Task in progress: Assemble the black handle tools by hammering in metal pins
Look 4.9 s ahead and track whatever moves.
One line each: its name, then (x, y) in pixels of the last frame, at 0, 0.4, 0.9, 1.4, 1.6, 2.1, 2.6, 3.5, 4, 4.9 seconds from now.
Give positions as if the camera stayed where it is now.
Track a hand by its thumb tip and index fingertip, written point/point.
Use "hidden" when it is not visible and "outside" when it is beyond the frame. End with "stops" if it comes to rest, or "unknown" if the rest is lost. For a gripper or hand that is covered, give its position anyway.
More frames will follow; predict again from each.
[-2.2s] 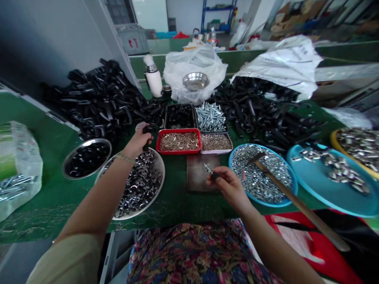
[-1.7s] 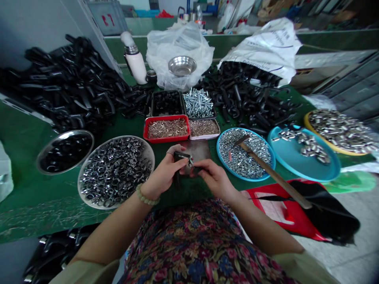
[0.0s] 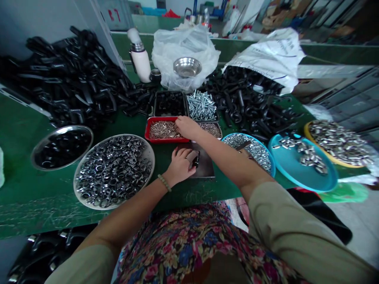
wooden-handled hammer: (245, 150) (245, 150) (245, 150) (245, 150) (257, 162) (213, 150) (254, 160) (279, 177) stops
black gripper main handle: (194, 161) (195, 158) (195, 159) (195, 158) (195, 159) (195, 157) (195, 152) (192, 156) (189, 152) (207, 170)
steel spring: hidden hidden hidden hidden hidden hidden hidden (209, 145) (201, 151) (204, 145)
left hand: (194, 167)/(198, 153) (195, 166)/(195, 151) (195, 167)/(194, 151) (195, 166)/(194, 151) (195, 166)/(195, 151) (195, 166)/(194, 149) (194, 142)/(200, 143) (194, 143)/(191, 139) (203, 156)/(195, 140) (211, 150)/(209, 152)
right hand: (179, 126)/(177, 126) (185, 131)/(183, 130) (201, 151)/(200, 152) (209, 155)/(208, 148) (245, 157)/(249, 150) (211, 156)/(206, 148) (261, 152)/(259, 147) (222, 148)/(221, 144) (205, 152)/(204, 149) (277, 115)/(269, 116)

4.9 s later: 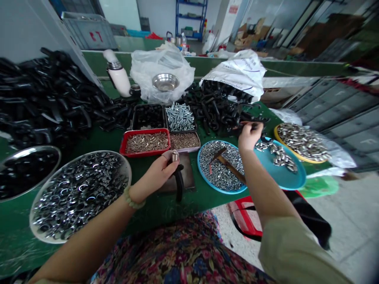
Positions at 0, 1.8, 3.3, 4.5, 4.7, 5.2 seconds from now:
wooden-handled hammer: (233, 170) (233, 170) (222, 162) (204, 162) (195, 168) (189, 166)
black gripper main handle: (179, 181) (162, 180) (176, 181) (174, 168) (176, 181) (174, 179)
steel spring: (175, 156) (180, 173) hidden hidden (184, 176) (183, 174)
black curved lever handle: (251, 126) (167, 166) (182, 167) stops
left hand: (179, 161)/(179, 163) (156, 148)/(158, 146) (174, 171)/(177, 168) (170, 172)/(177, 164) (170, 181)/(177, 170) (171, 182)/(175, 166)
right hand: (241, 122)/(235, 123) (159, 137)/(159, 138) (224, 165)/(226, 162) (202, 163)/(200, 157) (197, 169)/(194, 163) (198, 171)/(196, 165)

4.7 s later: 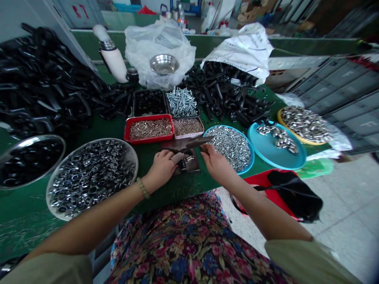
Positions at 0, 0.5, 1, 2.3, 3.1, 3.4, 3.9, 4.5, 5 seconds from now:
wooden-handled hammer: (205, 148) (198, 147) (234, 140) (234, 140) (234, 140) (234, 140) (236, 150) (181, 144) (183, 147)
black gripper main handle: (182, 164) (180, 163) (177, 155) (177, 155) (177, 157) (176, 158) (177, 157) (176, 156) (172, 156)
steel spring: (189, 159) (189, 158) hidden hidden (180, 150) (180, 151) (180, 151) hidden hidden
black curved lever handle: (187, 152) (185, 151) (185, 164) (186, 166) stops
left hand: (176, 164)/(183, 154) (177, 165)/(180, 150) (176, 159)/(174, 161) (179, 156)/(180, 155) (179, 164)/(180, 160) stops
right hand: (203, 152)/(199, 147) (204, 154)/(201, 148) (204, 132)/(203, 131) (194, 127)/(189, 127) (183, 146)/(182, 147) (184, 149)/(183, 150) (234, 150)/(236, 143) (197, 153)/(192, 144) (198, 155)/(191, 147)

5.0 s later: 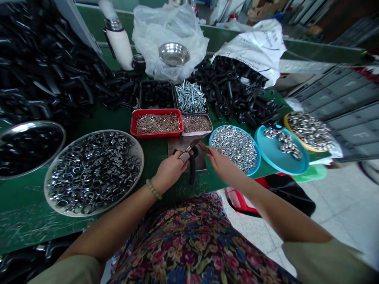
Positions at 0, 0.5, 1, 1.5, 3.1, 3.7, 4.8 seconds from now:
wooden-handled hammer: (205, 148) (224, 154) (229, 156) (226, 159) hidden (256, 173) (256, 173)
black gripper main handle: (179, 154) (180, 162) (180, 162) (186, 153) (182, 161) (189, 165) (182, 162)
black curved lever handle: (192, 166) (194, 166) (194, 166) (194, 165) (195, 166) (206, 167) (178, 153)
left hand: (186, 164)/(186, 161) (194, 121)/(193, 123) (196, 134)/(198, 134) (191, 157)/(189, 156) (57, 130)/(56, 135) (156, 147)/(156, 142) (184, 175)/(183, 165)
right hand: (210, 156)/(203, 146) (220, 160)/(215, 148) (225, 160)/(220, 151) (223, 163)/(220, 151) unknown

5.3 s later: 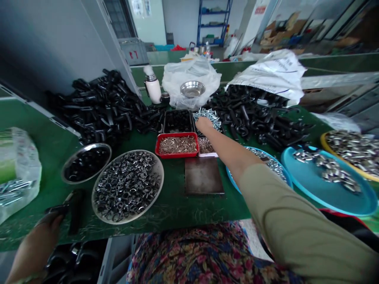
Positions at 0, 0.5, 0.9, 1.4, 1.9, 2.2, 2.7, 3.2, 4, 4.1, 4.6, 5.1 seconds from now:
black gripper main handle: (136, 200) (58, 223) stops
black curved lever handle: (142, 191) (77, 213) stops
silver bolt: hidden (207, 133) (227, 161) (207, 168) (204, 181) (189, 184) (198, 180) (206, 190) (265, 189) (258, 187) (229, 180) (223, 184)
black plastic knob: hidden hidden (184, 121) (206, 163) (198, 186) (195, 186) (202, 184) (212, 196) (272, 194) (266, 195) (235, 190) (229, 190)
small chrome bracket: hidden hidden hidden hidden hidden hidden hidden (197, 181) hidden hidden hidden (225, 186)
small metal nut: hidden hidden hidden hidden hidden hidden hidden hidden hidden (245, 167) (224, 172) (222, 182)
right hand: (197, 122)/(199, 122) (205, 133)/(206, 135) (225, 163)/(226, 160) (206, 173)/(201, 170) (206, 184)/(202, 177) (202, 181)/(202, 180) (204, 185)/(202, 179) (217, 199)/(212, 193) (273, 197)/(272, 189) (268, 196)/(266, 190) (236, 192)/(233, 186) (230, 192)/(225, 185)

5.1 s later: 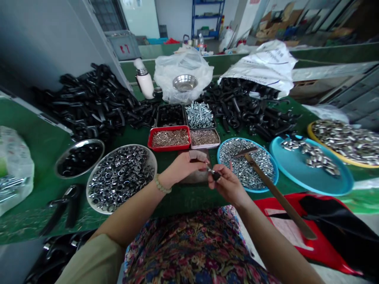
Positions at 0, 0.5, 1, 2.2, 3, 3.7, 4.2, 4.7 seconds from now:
silver bolt: (210, 170) (205, 172) (207, 165) (199, 173) (196, 182) hidden hidden hidden
black plastic knob: (216, 176) (211, 177) (215, 172) (204, 181) (201, 182) (199, 182) hidden hidden
small chrome bracket: (213, 173) (212, 170) (211, 168) (201, 177) hidden hidden hidden hidden
small metal nut: (209, 169) (209, 167) (208, 166) (199, 174) hidden hidden hidden hidden
black gripper main handle: hidden hidden (144, 116) (178, 171) (190, 178) (189, 177) (196, 170) (195, 168)
left hand: (208, 167)/(208, 165) (195, 166)/(208, 154) (155, 121)/(154, 119) (186, 167)/(185, 156) (198, 186)/(196, 176) (200, 186)/(194, 168) (197, 175)/(202, 163) (196, 176)/(195, 162)
right hand: (216, 177)/(212, 172) (214, 176)/(212, 171) (215, 171)/(213, 168) (206, 184)/(201, 178) (204, 202)/(194, 198) (200, 184)/(201, 177) (177, 134)/(177, 136) (195, 152)/(194, 153)

